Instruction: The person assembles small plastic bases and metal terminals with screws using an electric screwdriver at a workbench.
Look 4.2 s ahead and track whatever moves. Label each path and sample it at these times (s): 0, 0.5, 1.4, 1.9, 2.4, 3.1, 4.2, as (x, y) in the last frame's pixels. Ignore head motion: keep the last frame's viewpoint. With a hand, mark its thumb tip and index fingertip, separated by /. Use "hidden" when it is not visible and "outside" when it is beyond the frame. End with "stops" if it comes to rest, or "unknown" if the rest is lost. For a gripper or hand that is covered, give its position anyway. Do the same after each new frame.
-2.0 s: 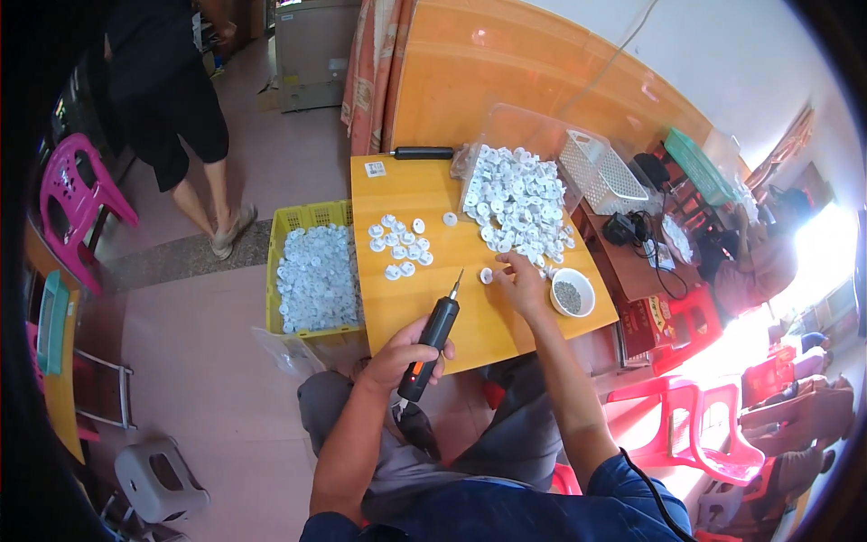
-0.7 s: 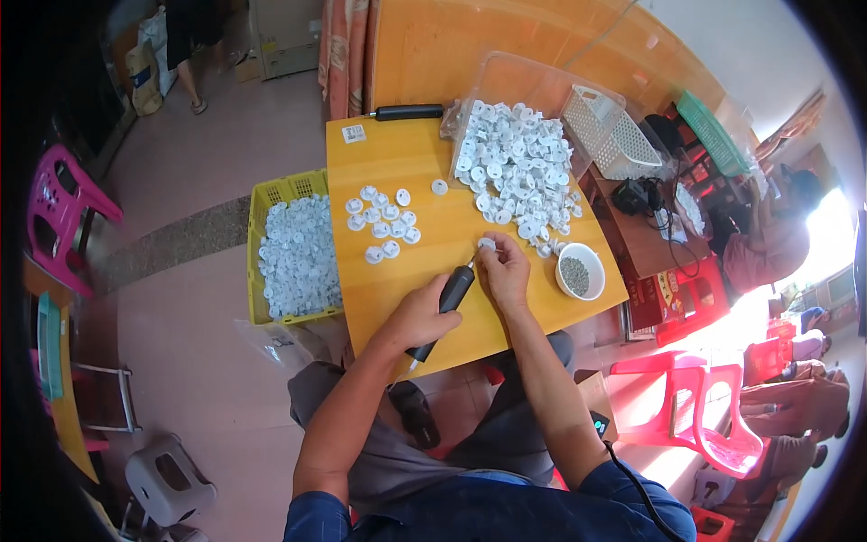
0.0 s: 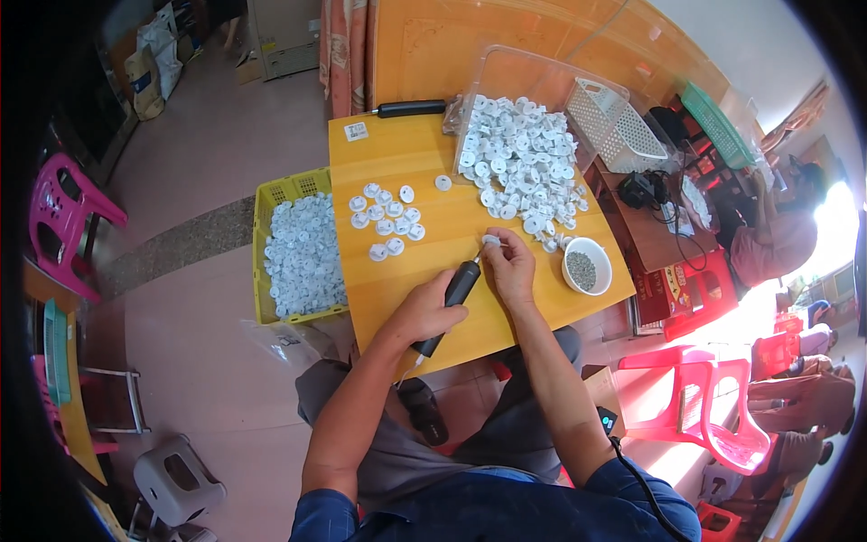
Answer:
black corded electric screwdriver with orange buttons: (447, 309) (446, 309) (445, 308) (444, 308) (443, 309) (431, 299) (427, 288)
round white plastic base: (490, 241) (492, 240) (491, 240) (491, 240) (491, 242) (508, 256) (481, 246)
metal screwdriver bit: (481, 251) (481, 251) (480, 252) (480, 251) (480, 253) (471, 244) (449, 217)
left hand: (463, 312)/(461, 268) (462, 311)/(462, 275) (462, 312)/(462, 268) (461, 310)/(462, 273) (459, 312)/(462, 274) (450, 309)/(449, 275) (441, 297)/(439, 258)
right hand: (486, 243)/(486, 233) (487, 243)/(488, 232) (486, 243)/(489, 232) (486, 244)/(489, 232) (485, 245)/(486, 235) (508, 258)/(503, 250) (482, 246)/(481, 238)

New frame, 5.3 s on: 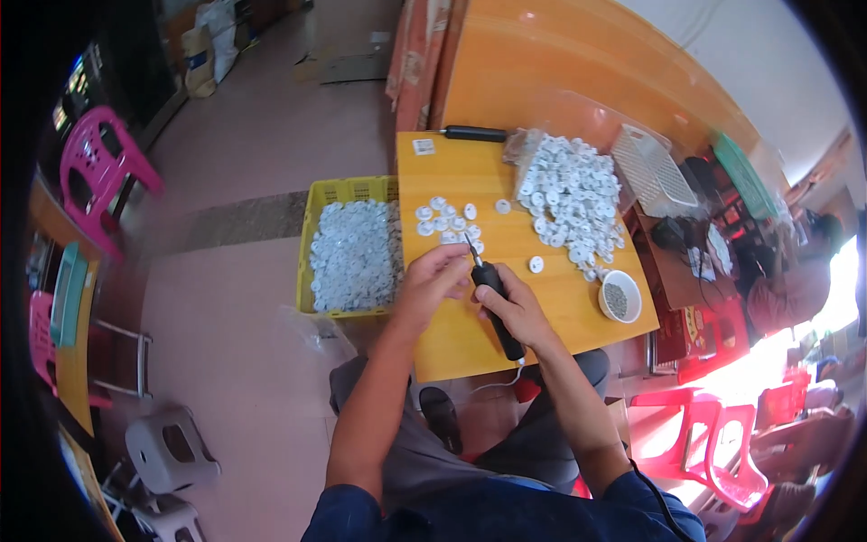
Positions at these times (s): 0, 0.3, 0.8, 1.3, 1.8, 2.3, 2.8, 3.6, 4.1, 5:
plain black electric screwdriver: (475, 134) (475, 134) (475, 134) (475, 134) (465, 138) (418, 181) (459, 266) (503, 287) (479, 304) (475, 295)
metal screwdriver bit: (471, 245) (434, 239) (376, 230) (378, 235) (376, 238) hidden hidden hidden (439, 259) (422, 252)
metal screwdriver bit: (432, 130) (432, 130) (432, 130) (432, 130) (433, 138) (358, 179) (341, 230) (443, 296) stops
left hand: (460, 261)/(465, 254) (412, 246)/(420, 249) (378, 234)/(384, 235) (381, 239)/(383, 226) (367, 237)/(380, 230) (359, 221)/(362, 217) (350, 226)/(359, 227) (438, 279)/(433, 278) (431, 249)/(435, 246) (419, 243)/(426, 244)
right hand: (478, 287)/(478, 281) (458, 310)/(458, 302) (485, 303)/(489, 275) (472, 151)/(471, 132) (462, 146)/(457, 127) (412, 190)/(402, 162) (437, 269)/(432, 240) (496, 265)/(491, 256) (466, 296)/(462, 280) (456, 283)/(449, 270)

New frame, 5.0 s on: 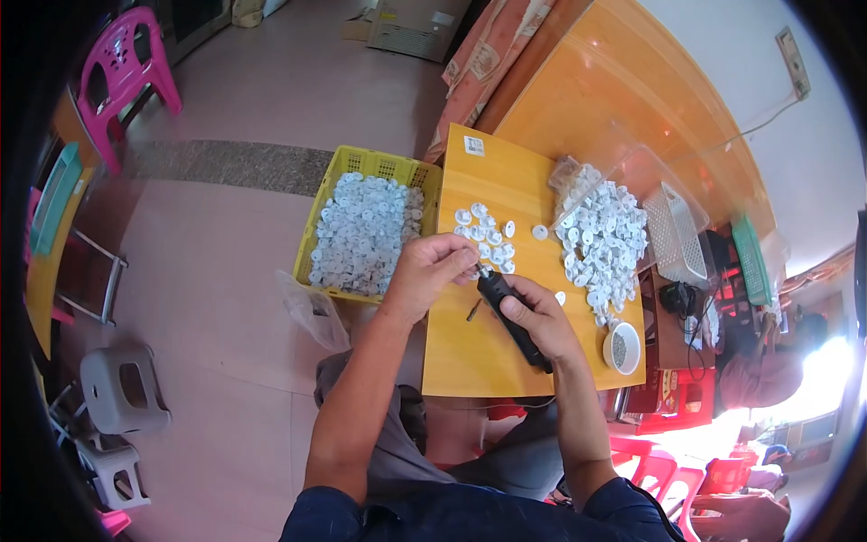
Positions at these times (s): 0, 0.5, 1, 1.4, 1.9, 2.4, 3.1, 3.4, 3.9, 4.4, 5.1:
black corded electric screwdriver with orange buttons: (529, 331) (529, 331) (529, 331) (529, 331) (529, 331) (537, 335) (539, 340) (532, 357) (539, 416) (560, 449) (545, 455)
plain black electric screwdriver: (516, 321) (517, 170) (483, 163) (490, 162) (499, 164) stops
metal screwdriver bit: (475, 263) (474, 143) (447, 147) (451, 140) stops
metal screwdriver bit: (474, 310) (470, 297) (465, 283) (461, 272) (472, 252) (507, 289) (522, 297) (527, 296) (545, 370) (578, 408) (556, 419)
left hand: (471, 251)/(476, 253) (483, 295)/(472, 290) (470, 308)/(467, 304) (473, 274)/(473, 257) (471, 252)/(475, 254) (498, 278)/(497, 277) (514, 296)/(518, 290) (506, 305)/(509, 286) (538, 350)/(536, 355) (563, 367)/(561, 385) (542, 368)/(542, 392)
right hand: (499, 304)/(490, 287) (496, 174)/(504, 155) (469, 167)/(472, 150) (491, 171)/(495, 148) (514, 283)/(525, 264) (517, 334)/(528, 310) (519, 338)/(526, 312) (522, 348)/(522, 322) (535, 408)/(520, 381) (566, 438)/(538, 412) (552, 441)/(520, 419)

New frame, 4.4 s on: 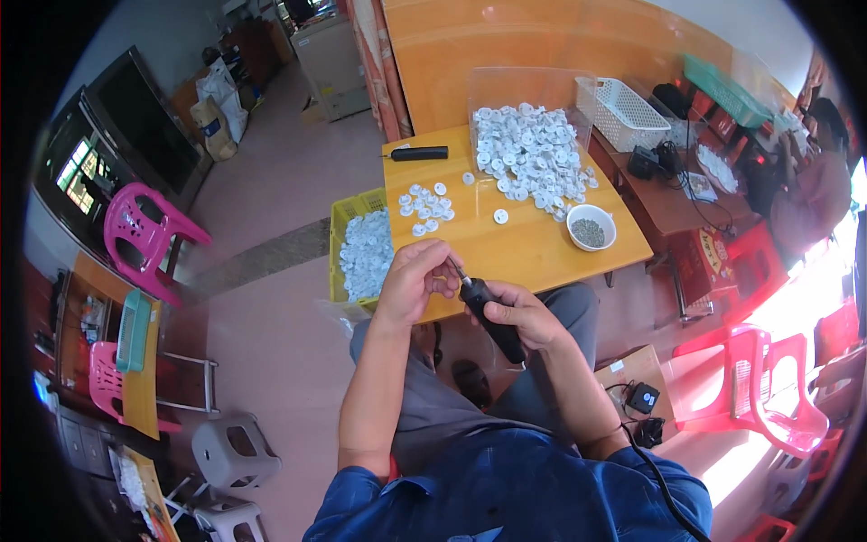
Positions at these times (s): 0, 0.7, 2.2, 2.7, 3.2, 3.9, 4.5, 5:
black corded electric screwdriver with orange buttons: (493, 321) (485, 332) (456, 328) (431, 328) (430, 334) (440, 342) (451, 349) (405, 331)
metal screwdriver bit: (457, 268) (447, 283) (452, 255) (415, 256) (411, 253) (417, 274) (408, 277) (400, 280)
left hand: (440, 246)/(455, 263) (425, 254)/(448, 276) (476, 357)/(458, 339) (458, 356)/(435, 339) (461, 360)/(441, 342) (464, 361)/(451, 343) (469, 370)/(467, 345) (425, 351)/(410, 333)
right hand: (486, 307)/(467, 298) (478, 315)/(456, 310) (452, 263)/(450, 245) (421, 261)/(413, 245) (420, 262)/(413, 244) (416, 283)/(414, 265) (437, 264)/(431, 270) (399, 281)/(394, 279)

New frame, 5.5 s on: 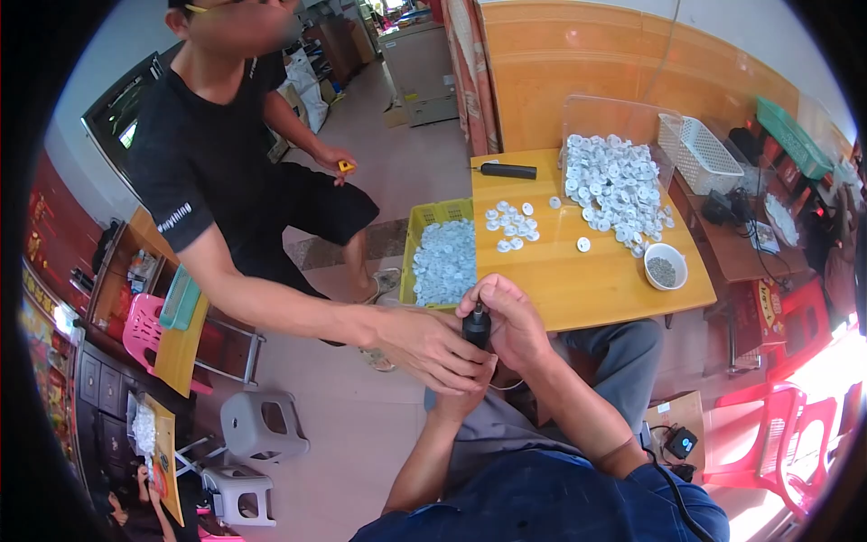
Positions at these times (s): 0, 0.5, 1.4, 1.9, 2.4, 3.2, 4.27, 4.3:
black corded electric screwdriver with orange buttons: (475, 339) (465, 326) (435, 281) stops
metal screwdriver bit: (480, 297) (438, 269) (423, 208) stops
left hand: (495, 359)/(488, 346) (483, 345)/(491, 345) (492, 355)/(460, 331) (502, 367)/(494, 345) (512, 380)/(508, 363) (513, 385)/(512, 368) (506, 376)/(505, 356) (501, 368)/(500, 347)
right hand: (489, 288)/(480, 297) (488, 282)/(481, 274) (547, 297)/(553, 289) stops

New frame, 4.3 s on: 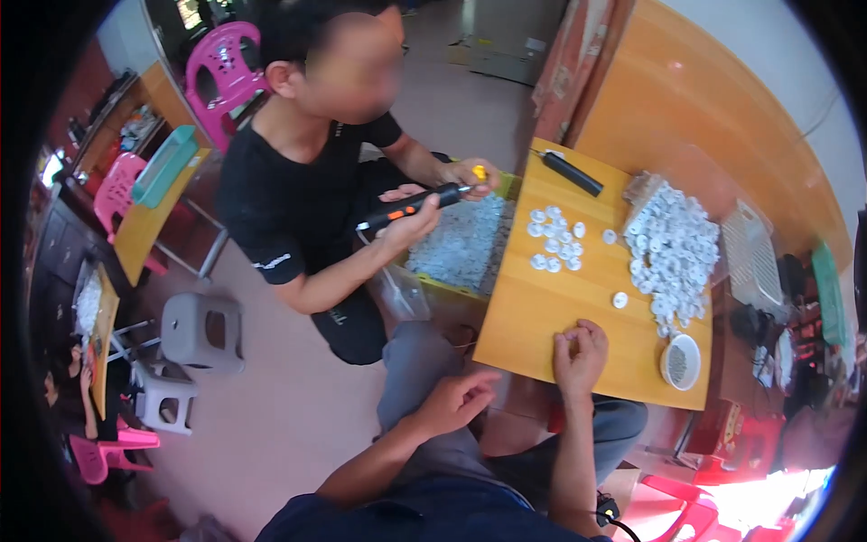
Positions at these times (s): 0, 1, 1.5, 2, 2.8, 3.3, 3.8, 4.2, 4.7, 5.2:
left hand: (482, 397)/(490, 374) (480, 368)/(490, 345) (515, 374)/(514, 333) (510, 448)/(518, 431) (512, 451)/(517, 439) (511, 441)/(518, 434) (489, 403)/(493, 418) (486, 404)/(490, 417) (498, 412)/(509, 414) (593, 406)/(592, 420)

